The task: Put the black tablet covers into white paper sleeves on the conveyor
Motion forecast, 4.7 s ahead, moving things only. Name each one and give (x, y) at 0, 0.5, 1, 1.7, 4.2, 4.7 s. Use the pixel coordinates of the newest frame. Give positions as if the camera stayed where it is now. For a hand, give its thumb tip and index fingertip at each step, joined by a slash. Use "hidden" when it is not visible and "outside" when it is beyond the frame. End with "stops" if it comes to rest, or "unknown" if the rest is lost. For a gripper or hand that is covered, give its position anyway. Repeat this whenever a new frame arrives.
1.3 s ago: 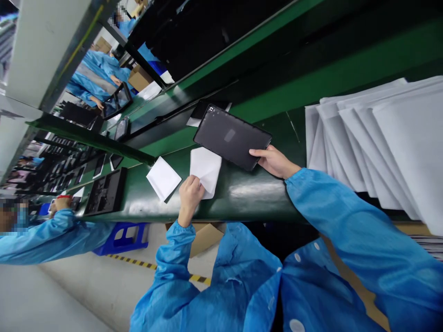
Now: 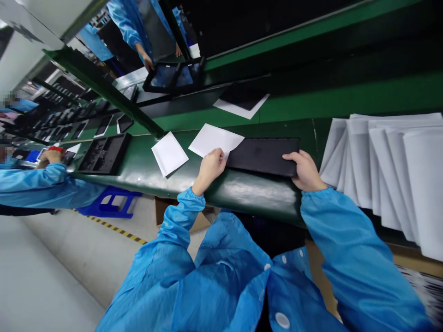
white paper sleeve: (215, 142) (217, 139) (230, 140) (246, 153) hidden outside
black tablet cover: (244, 96) (244, 96) (244, 96) (244, 96) (233, 178) (238, 178)
white paper sleeve: (239, 109) (239, 109) (239, 109) (239, 109) (230, 199) (231, 199)
left hand: (221, 159)/(222, 158) (222, 155)/(225, 155) (243, 162)/(246, 165) (263, 168)/(264, 169) (204, 184)/(202, 173) (210, 180)/(206, 173)
right hand: (279, 155)/(284, 153) (280, 154)/(281, 148) (261, 159)/(266, 152) (256, 167)/(256, 171) unknown

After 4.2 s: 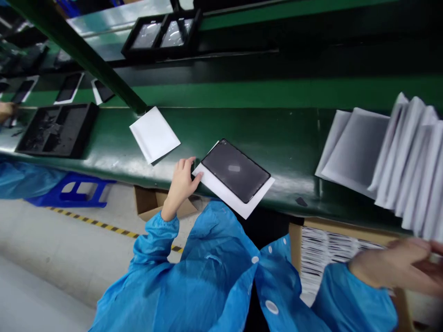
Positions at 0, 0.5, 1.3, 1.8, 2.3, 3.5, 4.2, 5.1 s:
black tablet cover: (235, 170) (226, 169) (250, 178) (269, 194) (283, 194) (287, 194) (273, 198) hidden
white paper sleeve: (228, 192) (218, 190) (232, 206) (199, 174) (209, 169) (206, 179) (205, 179) (261, 182)
left hand: (194, 174)/(191, 162) (201, 169)/(194, 162) (199, 177)/(198, 173) (173, 156)/(176, 151) (228, 198)/(229, 185) (225, 188)/(220, 191) (225, 182)/(221, 185) (255, 186)/(253, 184)

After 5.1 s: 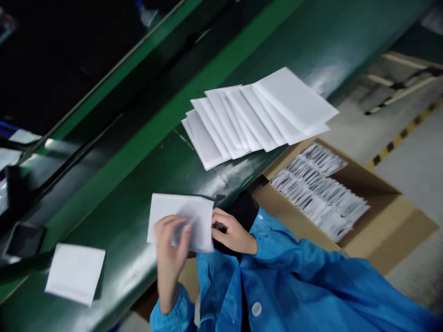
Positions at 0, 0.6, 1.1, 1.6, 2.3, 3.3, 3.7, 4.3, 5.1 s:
white paper sleeve: (296, 100) (296, 100) (284, 101) hidden hidden hidden hidden hidden hidden
white paper sleeve: (181, 221) (187, 214) (204, 198) (271, 109) (252, 115) (210, 128) (207, 129) hidden hidden
stack of white sleeved covers: (253, 118) (253, 118) (240, 119) (236, 128) (225, 132) (221, 133) (217, 117) (208, 175) (205, 170)
left hand: (184, 226)/(183, 224) (160, 209)/(157, 213) (177, 154)/(166, 159) (271, 62)/(255, 65) (191, 122)/(191, 132) (191, 143)/(190, 125) (203, 161)/(209, 137) (176, 196)/(152, 157) (186, 218)/(173, 198)
right hand: (206, 234)/(211, 233) (336, 112)/(351, 109) (296, 117)/(313, 104) (305, 102)/(296, 117) (251, 124)/(261, 106) (205, 131)/(215, 121) (199, 135)/(193, 103) (182, 170)/(169, 147) (186, 164)/(165, 138)

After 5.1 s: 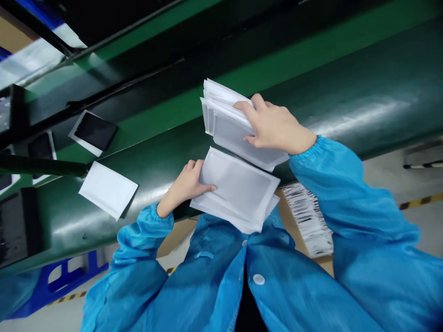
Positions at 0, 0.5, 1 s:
left hand: (215, 188)/(206, 166) (224, 205)/(216, 190) (210, 179)/(204, 171)
right hand: (240, 140)/(234, 107) (242, 138)/(235, 110) (245, 143)/(227, 123)

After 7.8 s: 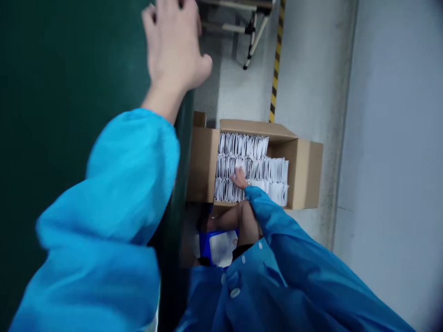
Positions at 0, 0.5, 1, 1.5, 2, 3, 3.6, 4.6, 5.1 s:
left hand: (193, 65)/(191, 34) (164, 162)/(184, 164) outside outside outside outside outside outside outside
right hand: (231, 168)/(235, 164) (224, 211)/(225, 207) outside/(155, 326) outside outside outside outside unknown

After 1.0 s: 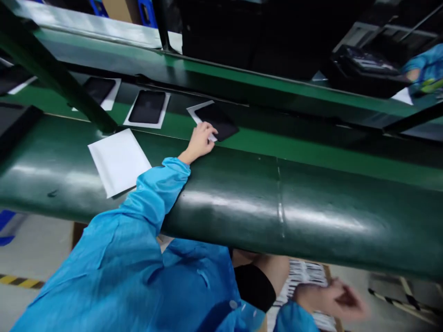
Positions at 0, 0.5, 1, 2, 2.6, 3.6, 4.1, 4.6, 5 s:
black tablet cover: (217, 121) (222, 121) (240, 138) (261, 152) (264, 155) hidden hidden (251, 164) (248, 170)
white paper sleeve: (199, 114) (205, 111) (226, 139) (216, 181) (211, 167) (203, 158) (196, 165) (191, 165) (192, 166)
left hand: (214, 143)/(221, 136) (214, 130)/(216, 131) (229, 146)/(231, 148) (222, 199)/(214, 188) (225, 162)/(216, 169) (220, 170)/(217, 174) (216, 160)/(215, 166) (217, 152)/(210, 163) (220, 153)/(212, 164)
right hand: (273, 239)/(271, 234) (234, 151)/(234, 152) (249, 147)/(248, 145) (272, 165)/(271, 152) (273, 166)/(276, 156) unknown

